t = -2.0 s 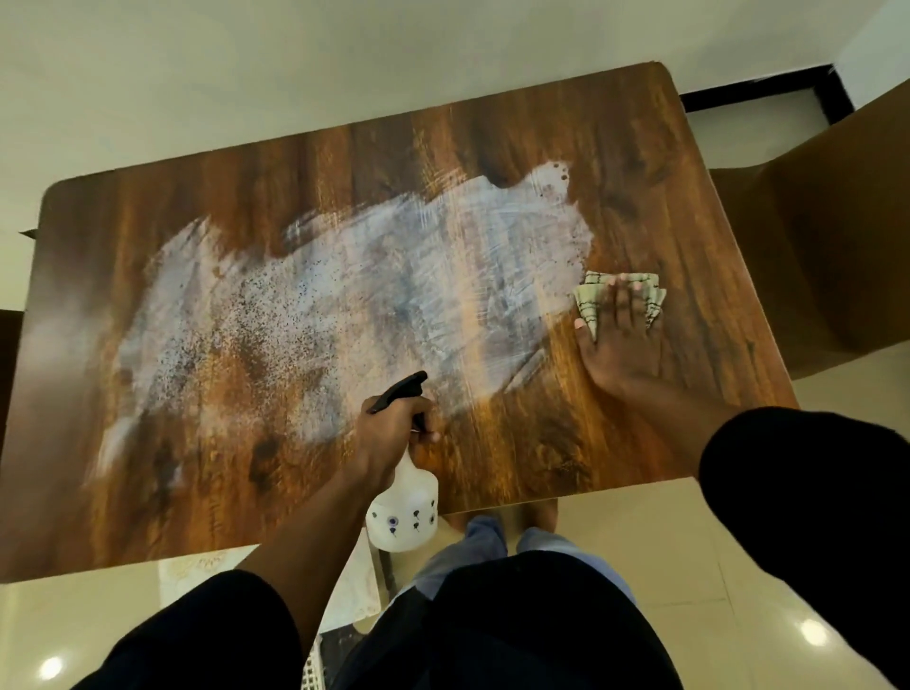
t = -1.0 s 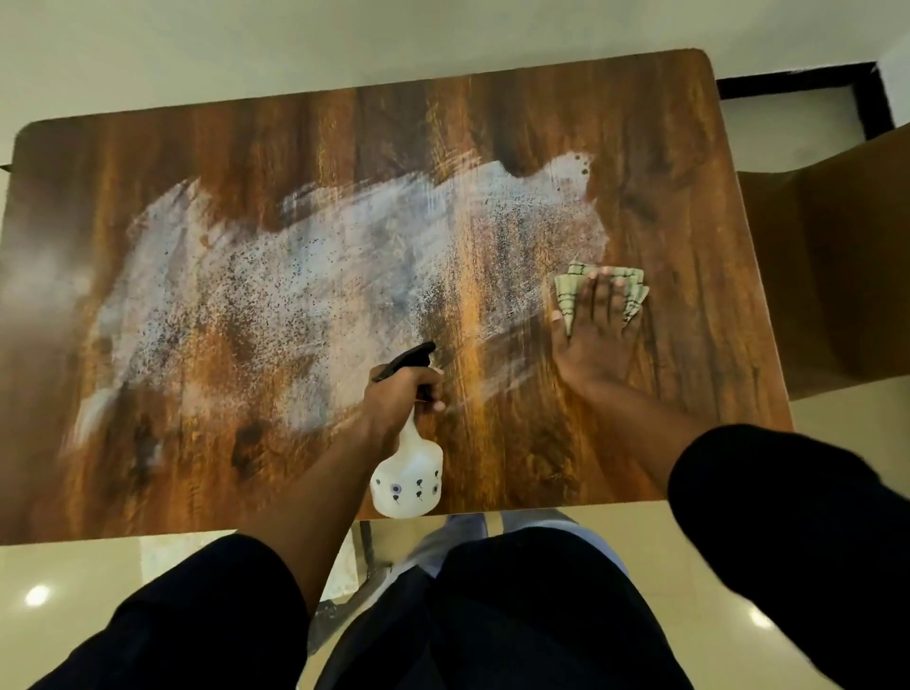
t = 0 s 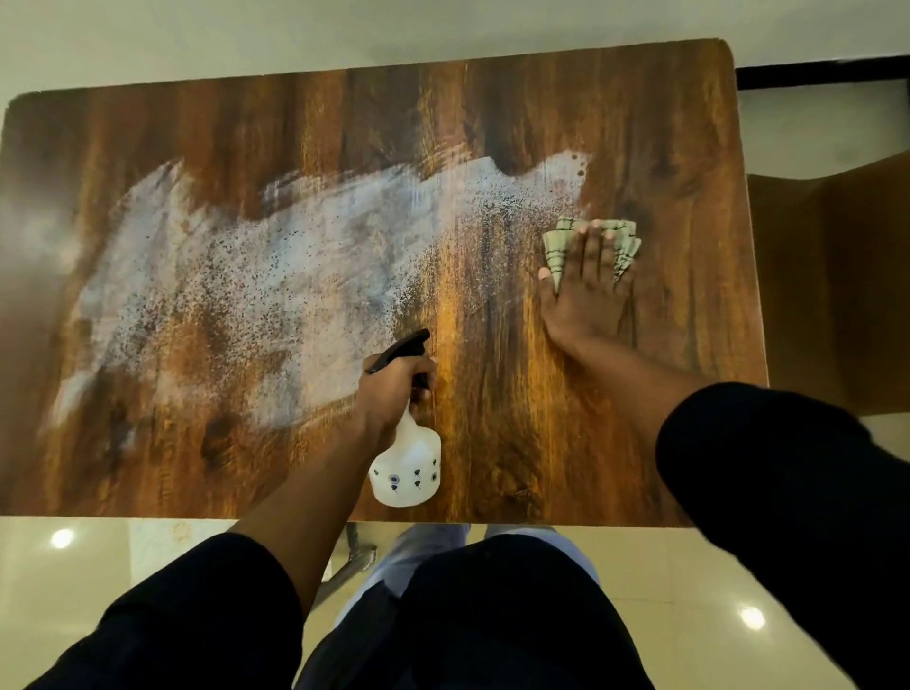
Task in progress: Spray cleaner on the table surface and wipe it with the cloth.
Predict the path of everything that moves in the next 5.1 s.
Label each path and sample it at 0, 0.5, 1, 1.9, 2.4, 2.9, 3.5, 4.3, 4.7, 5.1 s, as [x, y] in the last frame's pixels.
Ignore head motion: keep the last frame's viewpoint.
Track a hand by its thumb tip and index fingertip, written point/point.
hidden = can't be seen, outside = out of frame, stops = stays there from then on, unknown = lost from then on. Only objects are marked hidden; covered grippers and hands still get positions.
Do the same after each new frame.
white spray bottle with black trigger: [405, 437] [405, 413] [423, 369] [417, 328] [404, 321] [386, 328] [391, 346] [386, 366] [417, 374] [420, 373]
folded checked cloth: [590, 249] [462, 311] [591, 201] [620, 162] [473, 216] [544, 150] [574, 141] [522, 210] [646, 252] [538, 299]
left hand: [431, 367]/[436, 366] [430, 345]/[434, 349] [450, 304]/[456, 305] [443, 265]/[444, 272] [419, 249]/[424, 253] [399, 260]/[394, 230] [407, 280]/[409, 285] [407, 297]/[410, 304] [451, 310]/[457, 314] [465, 314]/[468, 324]
right hand: [545, 272]/[584, 232] [446, 357]/[445, 308] [552, 230]/[583, 186] [580, 185]/[617, 145] [465, 256]/[461, 208] [507, 180]/[537, 135] [543, 168]/[569, 126] [500, 246]/[516, 201] [601, 266]/[646, 238] [515, 335]/[531, 289]

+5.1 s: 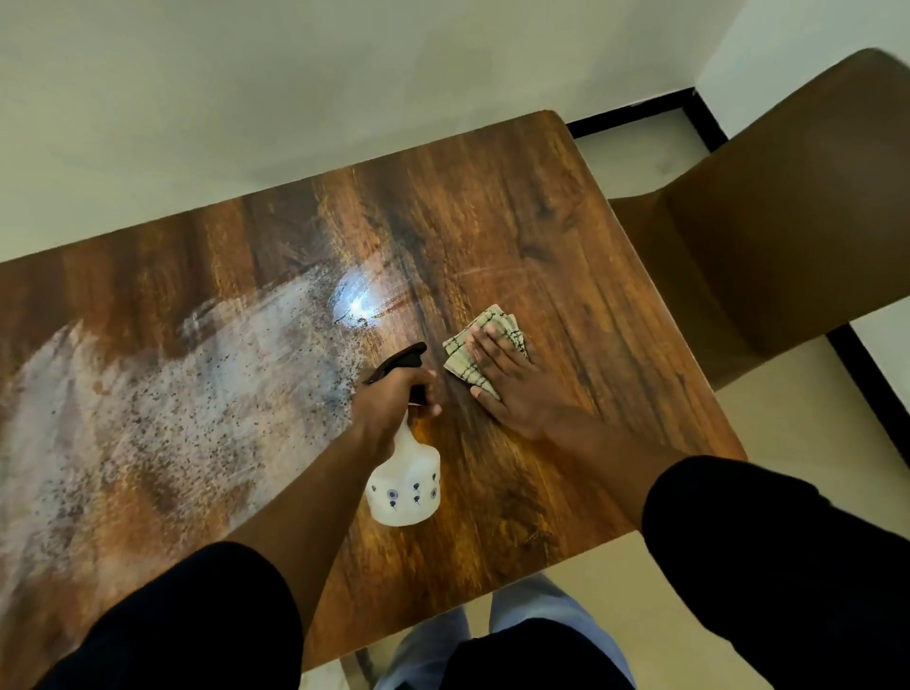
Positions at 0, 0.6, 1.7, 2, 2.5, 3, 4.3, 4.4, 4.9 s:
white spray bottle with black trigger: [402, 452] [414, 434] [308, 497] [242, 544] [173, 552] [152, 540] [183, 496] [189, 498] [169, 512]
folded checked cloth: [486, 347] [595, 271] [443, 280] [311, 372] [345, 278] [180, 379] [343, 268] [394, 239] [250, 293]
left hand: [427, 382]/[433, 389] [424, 361]/[426, 343] [304, 420]/[308, 406] [247, 460]/[251, 466] [165, 467]/[166, 476] [143, 457]/[149, 465] [177, 418]/[190, 414] [176, 421]/[187, 414] [164, 434]/[166, 441]
right hand: [477, 386]/[476, 340] [558, 288]/[590, 259] [413, 308]/[436, 267] [301, 417]/[304, 365] [316, 305]/[338, 266] [178, 424]/[173, 376] [327, 298]/[342, 257] [369, 264]/[394, 231] [226, 329]/[241, 281]

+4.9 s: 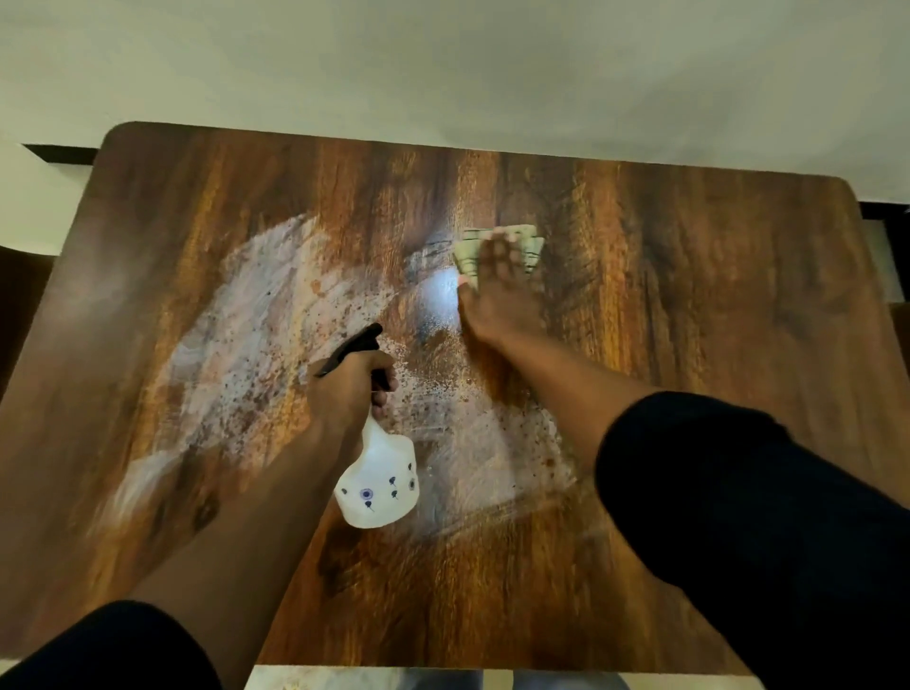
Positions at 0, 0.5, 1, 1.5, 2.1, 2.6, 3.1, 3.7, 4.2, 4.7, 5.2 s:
white spray bottle with black trigger: [374, 447] [334, 462] [295, 456] [248, 453] [195, 470] [157, 525] [161, 521] [156, 521] [170, 532] [165, 603] [193, 641]
folded checked cloth: [498, 253] [490, 243] [433, 246] [329, 253] [337, 212] [191, 301] [307, 215] [155, 312] [364, 225] [156, 364] [228, 296]
left hand: [390, 364]/[395, 373] [348, 371]/[349, 352] [301, 367]/[299, 341] [245, 366]/[246, 347] [184, 375]/[179, 354] [150, 431]/[156, 443] [158, 427]/[161, 437] [153, 425]/[157, 438] [165, 435]/[170, 444] [142, 500]/[152, 513] [161, 542]/[167, 554]
right hand: [462, 280]/[490, 238] [467, 271]/[487, 227] [404, 278]/[429, 233] [311, 297]/[314, 251] [313, 242]/[330, 198] [177, 348]/[179, 294] [284, 243]/[300, 201] [146, 358]/[139, 307] [340, 252]/[359, 211] [149, 414]/[138, 359] [219, 337]/[215, 285]

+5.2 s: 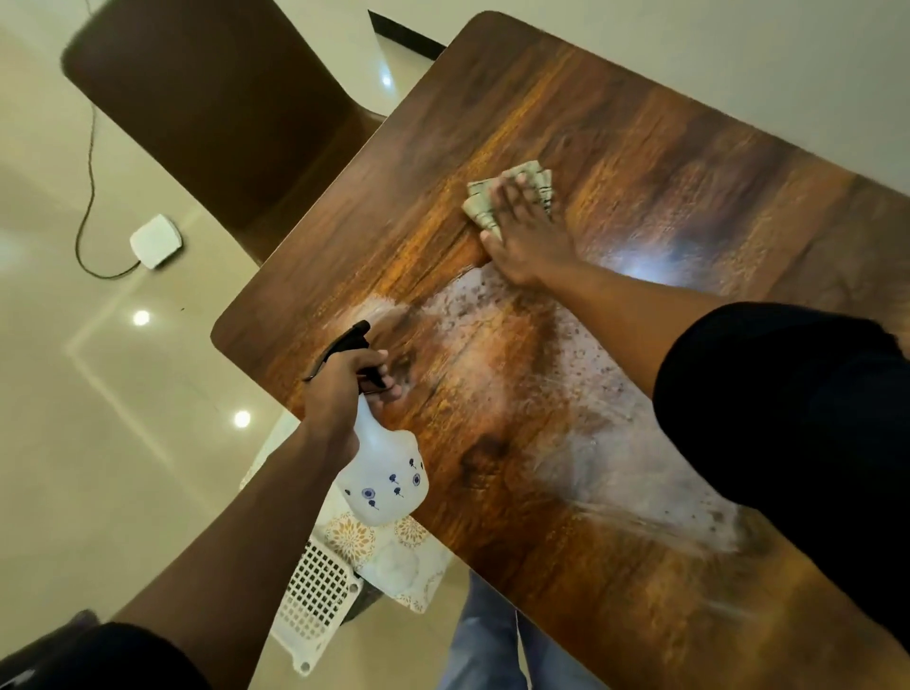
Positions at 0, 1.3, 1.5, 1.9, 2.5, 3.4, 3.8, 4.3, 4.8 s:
white spray bottle with black trigger: [375, 445] [333, 527] [326, 539] [344, 554] [363, 546] [407, 548] [416, 553] [447, 579] [419, 578]
folded checked cloth: [509, 198] [493, 230] [394, 300] [385, 360] [511, 266] [651, 269] [466, 379] [744, 349] [539, 410]
left hand: [386, 361]/[389, 372] [336, 433]/[338, 445] [329, 444]/[331, 457] [349, 456]/[350, 470] [371, 449]/[375, 463] [423, 451]/[428, 466] [437, 452]/[442, 464] [483, 479]/[487, 495] [468, 492]/[471, 495]
right hand: [485, 229]/[502, 183] [456, 258]/[481, 214] [374, 341]/[381, 288] [383, 403]/[373, 350] [477, 300]/[501, 251] [608, 295]/[646, 253] [456, 429]/[452, 371] [695, 369]/[738, 328] [509, 450]/[530, 393]

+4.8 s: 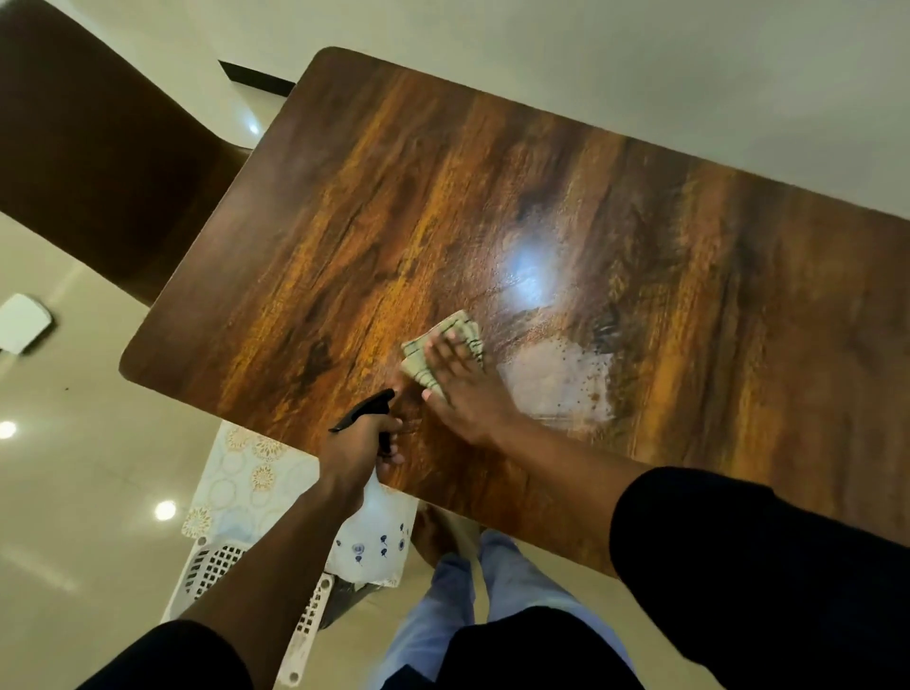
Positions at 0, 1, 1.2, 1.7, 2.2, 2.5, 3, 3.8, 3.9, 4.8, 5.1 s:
white spray bottle with black trigger: [371, 506] [365, 530] [366, 526] [418, 536] [452, 531] [457, 525] [502, 490] [498, 466] [498, 468] [392, 532] [426, 554]
folded checked cloth: [442, 351] [559, 406] [455, 423] [694, 462] [530, 437] [584, 393] [702, 324] [647, 271] [677, 267] [462, 400] [653, 457]
left hand: [397, 426]/[400, 428] [423, 465]/[423, 471] [413, 461]/[415, 468] [474, 470]/[477, 473] [492, 455]/[488, 457] [490, 448]/[486, 448] [530, 417]/[530, 425] [514, 390]/[518, 398] [514, 394]/[518, 401] [420, 451]/[422, 456] [464, 477]/[464, 486]
right hand: [426, 389]/[433, 341] [516, 425]/[558, 389] [427, 466]/[443, 414] [657, 477]/[696, 444] [505, 481]/[521, 428] [567, 436]/[573, 384] [658, 337]/[696, 309] [623, 298]/[643, 259] [644, 289]/[671, 255] [448, 444]/[455, 391] [621, 479]/[655, 441]

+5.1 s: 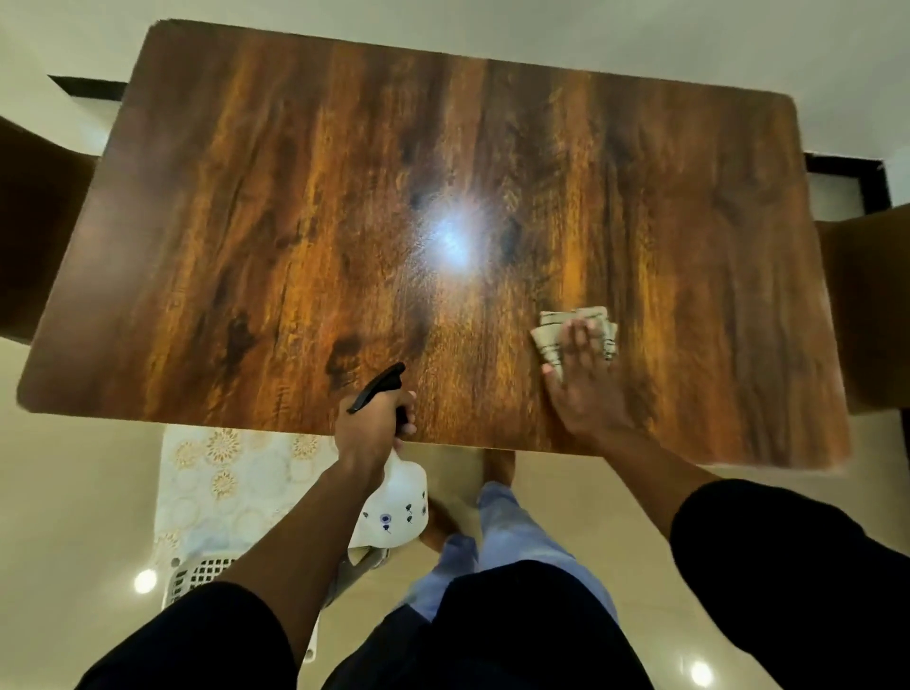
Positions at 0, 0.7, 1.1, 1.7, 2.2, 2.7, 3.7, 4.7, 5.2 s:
white spray bottle with black trigger: [391, 477] [354, 508] [417, 504] [512, 500] [620, 508] [676, 506] [736, 484] [752, 406] [780, 386]
folded checked cloth: [574, 337] [404, 386] [568, 394] [669, 425] [696, 437] [853, 459] [862, 428] [844, 363] [839, 373]
left hand: [409, 399]/[411, 407] [369, 430]/[373, 437] [448, 432]/[448, 434] [548, 431]/[554, 420] [654, 444]/[671, 442] [725, 449]/[718, 435] [777, 430]/[802, 409] [790, 359]/[790, 364] [811, 334]/[809, 338]
right hand: [552, 364]/[574, 325] [384, 434]/[391, 380] [545, 427]/[563, 380] [630, 448]/[660, 411] [672, 475]/[686, 429] [815, 468]/[846, 444] [825, 430]/[865, 409] [815, 377]/[838, 345] [811, 400]/[836, 359]

